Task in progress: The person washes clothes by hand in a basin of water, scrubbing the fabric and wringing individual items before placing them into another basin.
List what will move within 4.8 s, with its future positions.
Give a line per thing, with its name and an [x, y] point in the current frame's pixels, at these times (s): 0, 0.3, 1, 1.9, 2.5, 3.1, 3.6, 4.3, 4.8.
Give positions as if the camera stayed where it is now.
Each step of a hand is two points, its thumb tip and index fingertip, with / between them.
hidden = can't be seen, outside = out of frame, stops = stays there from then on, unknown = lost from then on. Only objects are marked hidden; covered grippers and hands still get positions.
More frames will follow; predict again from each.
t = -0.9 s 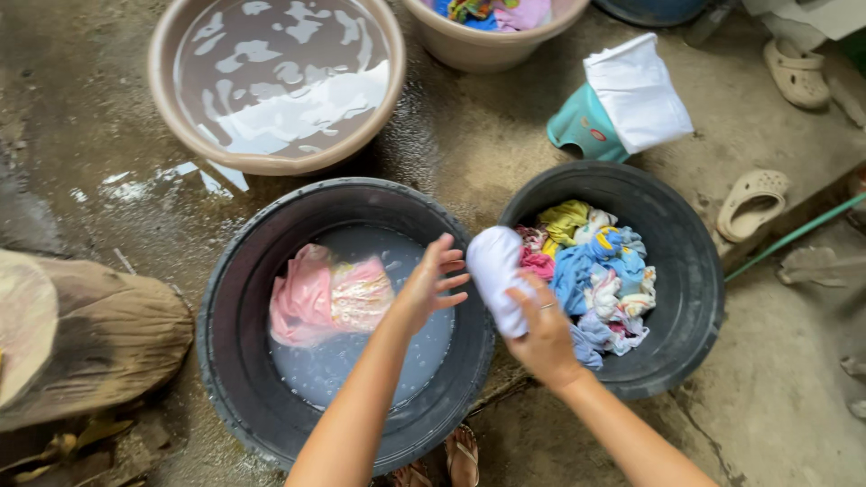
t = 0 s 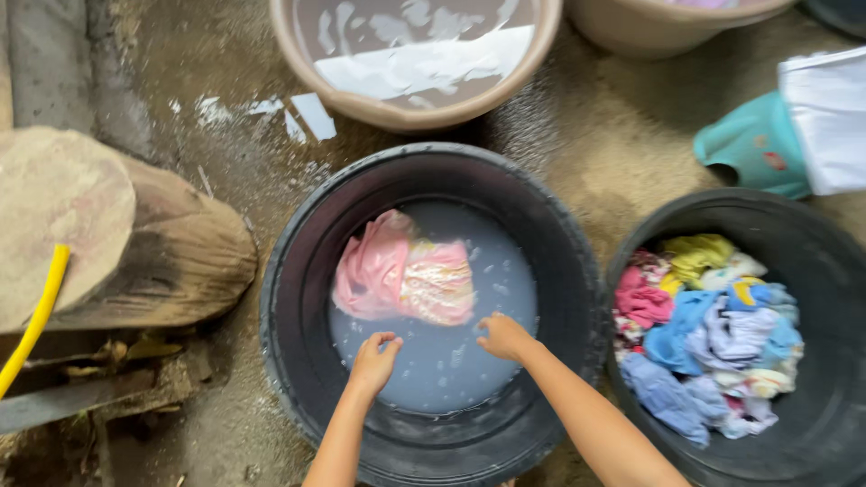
pink and white patterned garment: [403, 275] [400, 271] [378, 316] [507, 356] [470, 404] [453, 412] [470, 367] outside [467, 429]
left hand: [398, 341]/[391, 336] [380, 345]/[387, 342] [416, 385]/[397, 350] [442, 361]/[429, 281] [463, 400]/[453, 317] [382, 446]/[403, 309] [379, 294]/[468, 294] [509, 262]/[525, 314] [550, 384]/[530, 365]
right hand: [481, 341]/[482, 327] [457, 282]/[481, 257] [447, 324]/[446, 308] [642, 313]/[634, 275] [492, 321]/[459, 304] [532, 306]/[482, 287] [508, 304]/[490, 278] [433, 481]/[408, 454] [401, 449]/[384, 420]

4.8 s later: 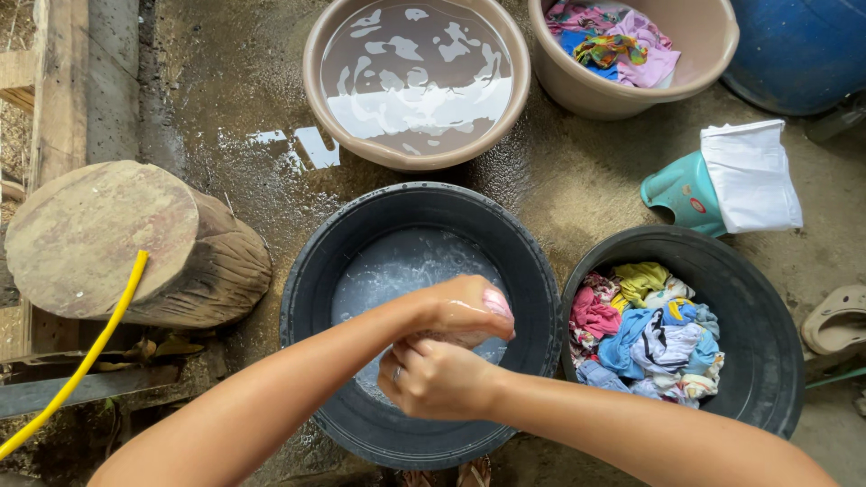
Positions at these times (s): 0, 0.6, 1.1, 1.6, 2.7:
pink and white patterned garment: [453, 331] [460, 306] [459, 308] [438, 314] [618, 311]
left hand: [506, 338]/[495, 331] [494, 298]/[483, 298] [497, 302]/[486, 305] [466, 285]/[452, 289] [583, 271]/[589, 296]
right hand: [408, 383]/[398, 362] [417, 331]/[419, 316] [419, 346]/[425, 329] [422, 367]/[408, 357] [668, 350]/[638, 349]

